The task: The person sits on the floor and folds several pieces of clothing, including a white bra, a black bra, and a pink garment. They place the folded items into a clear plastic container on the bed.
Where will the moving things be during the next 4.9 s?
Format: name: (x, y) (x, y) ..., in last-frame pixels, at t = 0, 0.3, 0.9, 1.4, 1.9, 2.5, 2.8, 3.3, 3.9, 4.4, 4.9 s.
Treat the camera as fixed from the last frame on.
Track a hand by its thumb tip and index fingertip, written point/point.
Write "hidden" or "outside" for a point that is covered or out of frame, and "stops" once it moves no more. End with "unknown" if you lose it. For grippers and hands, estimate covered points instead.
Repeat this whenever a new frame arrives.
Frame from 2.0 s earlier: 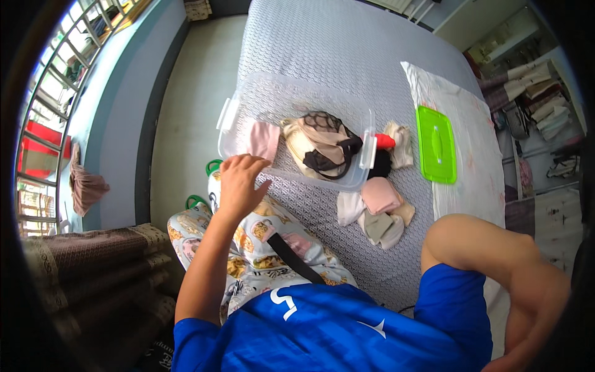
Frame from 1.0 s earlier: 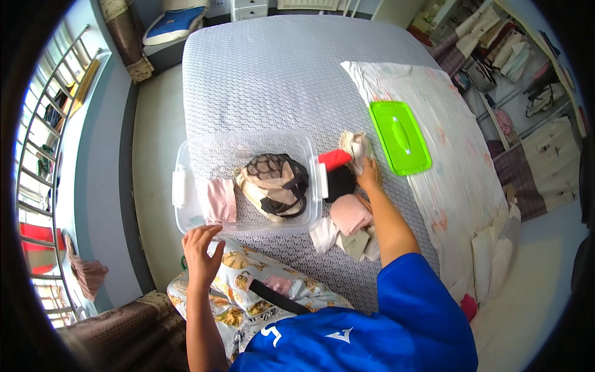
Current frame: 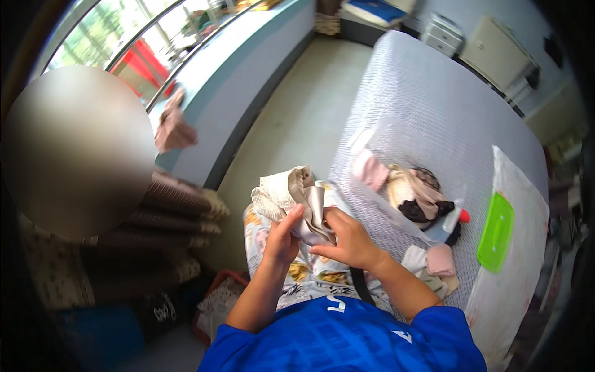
cream white bra: (293, 200) (284, 214) (285, 212) (319, 240) (327, 241) (308, 235) (312, 235) (346, 231) (344, 250) (383, 240) (434, 200)
left hand: (299, 208)/(303, 193) (264, 216)/(278, 204) (262, 211)/(282, 200) (280, 220)/(291, 217) (310, 247)/(307, 236) (253, 226)/(260, 214) (264, 224)/(271, 214) (365, 280)/(375, 250) (336, 266)/(348, 234) (344, 245)/(341, 216) (373, 220)/(377, 205)
right hand: (318, 244)/(322, 216) (303, 223)/(300, 210) (297, 234)/(308, 190) (369, 222)/(360, 206) (356, 240)/(355, 212) (361, 237)/(368, 225) (364, 239)/(370, 236) (378, 225)/(367, 226) (356, 264)/(350, 255) (399, 250)/(404, 220) (439, 203)/(437, 185)

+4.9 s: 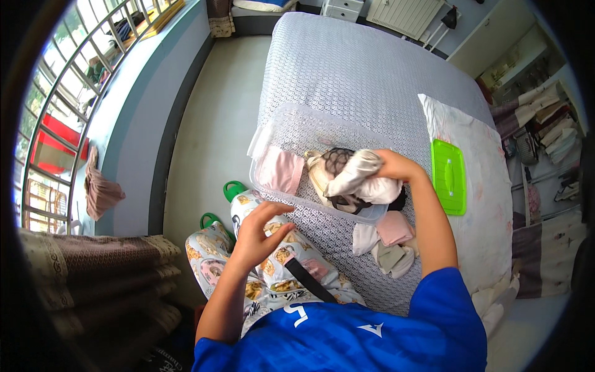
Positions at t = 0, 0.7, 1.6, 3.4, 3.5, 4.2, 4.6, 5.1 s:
cream white bra: (363, 177) (339, 173) (331, 178) (342, 132) stops
light pink underwear: (394, 228) (394, 228) (394, 228) (387, 226) (386, 228) (312, 230) (272, 237) (276, 223)
clear plastic container: (321, 163) (321, 163) (323, 165) (330, 127) stops
left hand: (292, 226)/(291, 209) (269, 218)/(269, 207) (313, 213)/(312, 197) (292, 221)/(293, 212) (293, 222)/(293, 213) (308, 237)/(303, 209) (254, 235)/(250, 228) (232, 245)/(232, 246)
right hand: (368, 178)/(361, 160) (341, 190)/(344, 157) (338, 196)/(344, 162) (395, 230)/(401, 214) (387, 240)/(392, 221) (319, 234)/(309, 222) (279, 234)/(266, 226) (301, 201)/(296, 200)

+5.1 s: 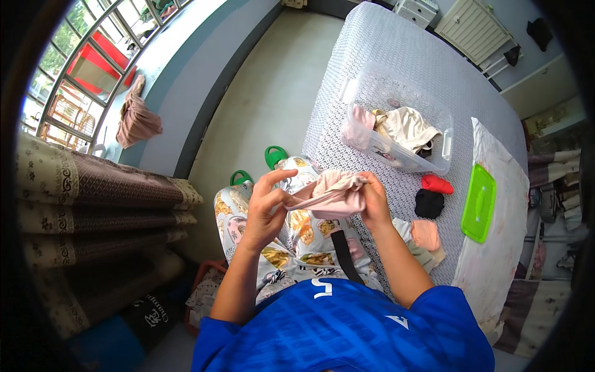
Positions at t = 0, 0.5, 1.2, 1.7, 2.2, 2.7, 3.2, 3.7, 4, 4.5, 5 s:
light pink underwear: (333, 194) (315, 217) (366, 171) (340, 190) (323, 227) (323, 214) (318, 204) (320, 211) (321, 213) stops
left hand: (285, 204)/(287, 205) (299, 219)/(303, 220) (280, 185)/(281, 173) (290, 185)/(294, 172) (291, 179)/(295, 168) (292, 235)/(294, 229) (307, 264)/(311, 247) (293, 239)/(294, 235) (299, 227)/(298, 219) (294, 218)/(294, 203) (292, 192)/(285, 176)
right hand: (359, 180)/(355, 178) (331, 207)/(324, 194) (394, 169)/(379, 146) (401, 165)/(383, 149) (400, 242)/(385, 215) (363, 232)/(362, 216) (345, 244)/(339, 240) (359, 231)/(355, 229) (357, 223)/(360, 226) (352, 191)/(352, 184) (328, 187)/(327, 180)

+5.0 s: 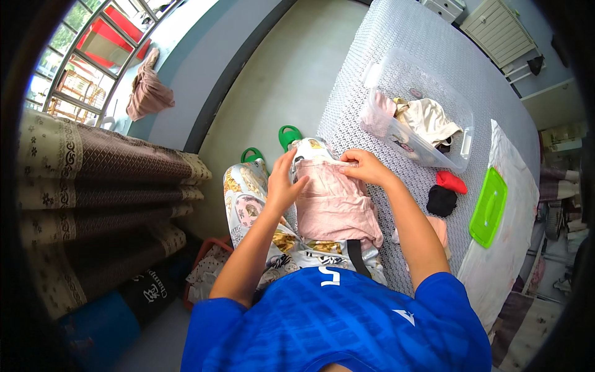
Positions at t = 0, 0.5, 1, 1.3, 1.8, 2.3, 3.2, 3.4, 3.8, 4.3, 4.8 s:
light pink underwear: (335, 203) (333, 190) (329, 202) (328, 203) (305, 192) (341, 198) (323, 196) (321, 196) (320, 193) (328, 196) (326, 195)
left hand: (304, 174)/(299, 156) (293, 164)/(294, 156) (290, 196)/(294, 196) (305, 209)/(303, 197) (263, 185)/(260, 183) (337, 206)/(329, 188) (316, 192)/(315, 188) (312, 181)/(314, 179) (321, 204)/(315, 199) (315, 194)/(309, 191) (303, 195)/(303, 197)
right hand: (342, 172)/(341, 164) (363, 162)/(361, 155) (362, 223)/(360, 217) (357, 186)/(355, 174) (352, 206)/(355, 191) (358, 205)/(356, 196) (336, 192)/(325, 183) (329, 206)/(323, 194) (334, 205)/(328, 197) (345, 189)/(348, 184) (348, 198)/(352, 198)

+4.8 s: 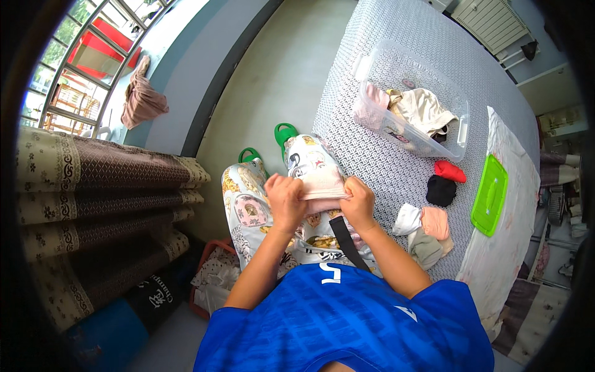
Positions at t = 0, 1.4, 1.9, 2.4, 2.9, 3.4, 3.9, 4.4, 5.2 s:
light pink underwear: (323, 192) (379, 149) (377, 103) (383, 102) stops
left hand: (300, 192)/(300, 195) (321, 192)/(320, 165) (358, 347)/(406, 352) (385, 350)/(453, 346) (305, 168)/(294, 155) (301, 163)/(296, 149) (288, 188)/(289, 180) (279, 187)/(278, 176) (334, 178)/(325, 151)
right hand: (346, 193)/(349, 192) (394, 167)/(397, 159) (380, 97)/(383, 86) (379, 141)/(377, 132) (303, 150)/(306, 132) (308, 157)/(303, 145) (300, 173)/(298, 163) (298, 178)/(299, 170) (414, 198)/(415, 196)

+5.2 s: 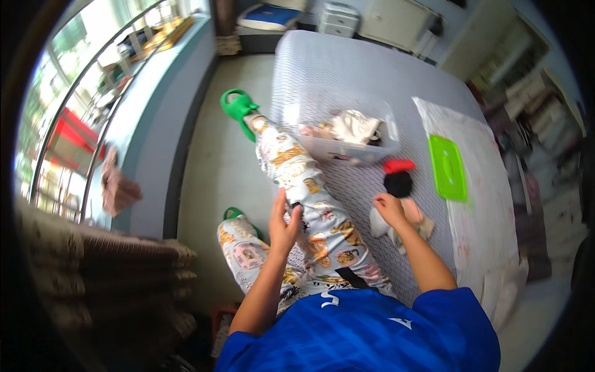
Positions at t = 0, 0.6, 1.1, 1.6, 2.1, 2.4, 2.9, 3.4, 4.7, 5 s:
cream white bra: (355, 126) (355, 126) (355, 126) (391, 121) stops
light pink underwear: (316, 132) (316, 132) (316, 132) (357, 114) stops
clear plastic container: (342, 126) (342, 126) (341, 125) (384, 116) stops
left hand: (299, 209)/(284, 191) (280, 210)/(281, 207) (284, 203)/(291, 202) (292, 199)/(295, 201) (287, 200)/(289, 199) (287, 204)/(288, 200) (290, 205)/(292, 203) (292, 209)/(288, 206) (208, 215)/(208, 216) (230, 206)/(245, 213)
right hand: (374, 202)/(375, 200) (379, 152)/(377, 155) (388, 142)/(383, 141) (405, 148)/(404, 147) (320, 192)/(321, 185) (303, 187)/(310, 175) (306, 201)/(313, 190) (309, 209)/(317, 188) (257, 220)/(257, 214) (260, 205)/(257, 209)

